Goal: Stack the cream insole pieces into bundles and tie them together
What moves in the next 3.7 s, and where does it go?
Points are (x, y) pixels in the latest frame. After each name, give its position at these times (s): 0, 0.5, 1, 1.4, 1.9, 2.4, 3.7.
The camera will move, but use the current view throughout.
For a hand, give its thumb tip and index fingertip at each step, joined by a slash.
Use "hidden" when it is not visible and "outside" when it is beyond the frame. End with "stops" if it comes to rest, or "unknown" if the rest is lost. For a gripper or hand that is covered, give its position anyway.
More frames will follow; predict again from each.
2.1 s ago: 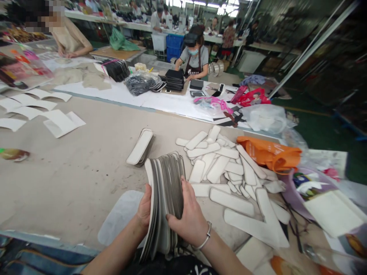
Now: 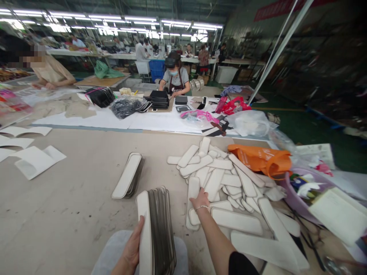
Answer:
thick stack of cream insoles: (155, 231) (155, 238) (160, 251) (156, 247) (158, 225) (160, 223) (136, 194)
few cream insole pieces: (193, 201) (173, 218) (159, 249) (153, 250) hidden hidden hidden
left hand: (148, 218)/(159, 222) (155, 217)/(164, 218) (151, 222)/(168, 227) (150, 227)/(163, 222) (139, 207)/(143, 201) (148, 207)/(152, 200) (108, 186)/(118, 176)
right hand: (191, 195)/(200, 190) (173, 203)/(172, 201) (161, 230)/(174, 211) (150, 248)/(169, 209) (165, 246)/(163, 212) (163, 245)/(162, 211) (135, 184)/(136, 186)

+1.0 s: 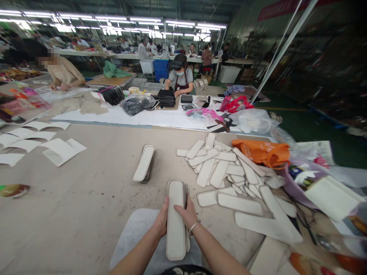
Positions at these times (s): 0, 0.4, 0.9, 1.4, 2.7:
thick stack of cream insoles: (177, 220) (175, 217) (173, 203) (175, 201) (157, 174)
left hand: (170, 197)/(183, 203) (169, 201)/(178, 200) (157, 188)/(159, 184) (164, 188)/(167, 184) (136, 166)/(141, 160)
right hand: (177, 205)/(186, 192) (170, 217)/(184, 189) (180, 220)/(177, 193) (178, 218)/(176, 192) (157, 166)/(156, 169)

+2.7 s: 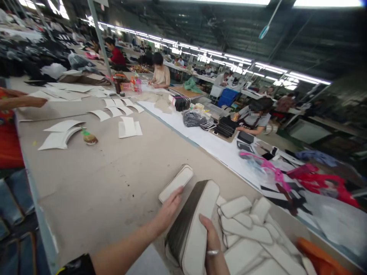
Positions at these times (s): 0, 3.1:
thick stack of cream insoles: (194, 225) (183, 178)
left hand: (179, 197)/(183, 188) (178, 169)/(176, 172)
right hand: (200, 216)/(193, 213) (192, 173)/(195, 172)

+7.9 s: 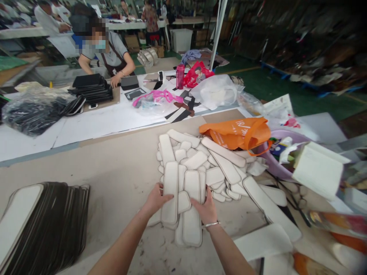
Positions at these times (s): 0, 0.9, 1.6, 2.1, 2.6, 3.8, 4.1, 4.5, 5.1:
medium stack of cream insoles: (192, 208) outside outside outside outside outside outside outside outside
left hand: (172, 194)/(164, 188) (183, 270)/(176, 247) outside/(154, 274) outside outside outside outside outside outside
right hand: (194, 201)/(206, 187) outside/(186, 250) outside/(225, 272) outside outside outside outside outside outside

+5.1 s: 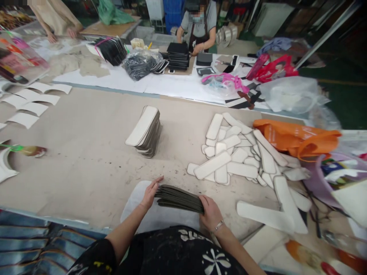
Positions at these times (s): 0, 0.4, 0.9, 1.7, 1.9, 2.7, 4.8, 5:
medium stack of cream insoles: (179, 199) (184, 197) (187, 189) (185, 173) (185, 168) (174, 179) hidden (172, 179)
small bunch of cream insoles: (213, 165) (213, 165) (213, 165) (213, 165) (213, 165) (218, 167) (224, 172) (236, 186)
left hand: (158, 183)/(162, 179) (170, 183)/(174, 186) (167, 193)/(170, 195) (182, 172)/(186, 169) (184, 170)/(187, 169) (176, 185)/(174, 180) unknown
right hand: (204, 213)/(199, 197) (202, 209)/(199, 197) (203, 205)/(202, 195) (224, 189)/(207, 181) (215, 181)/(200, 175) (222, 165)/(232, 158) (224, 163)/(227, 166) (231, 175)/(234, 176)

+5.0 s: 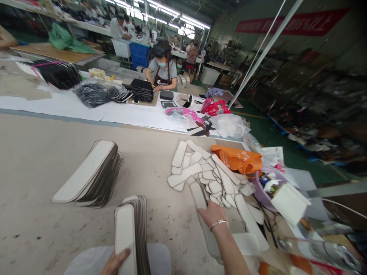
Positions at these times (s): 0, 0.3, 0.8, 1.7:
medium stack of cream insoles: (131, 235) (133, 240) (136, 242) (159, 242)
small bunch of cream insoles: (206, 219) (184, 210) (205, 210) (181, 243)
left hand: (132, 248)/(132, 239) (131, 252)/(136, 240) (135, 252)/(139, 242) (158, 241)/(165, 231)
right hand: (200, 209)/(203, 208) (189, 225)/(192, 214) (195, 214)/(199, 208) (174, 232)/(172, 213)

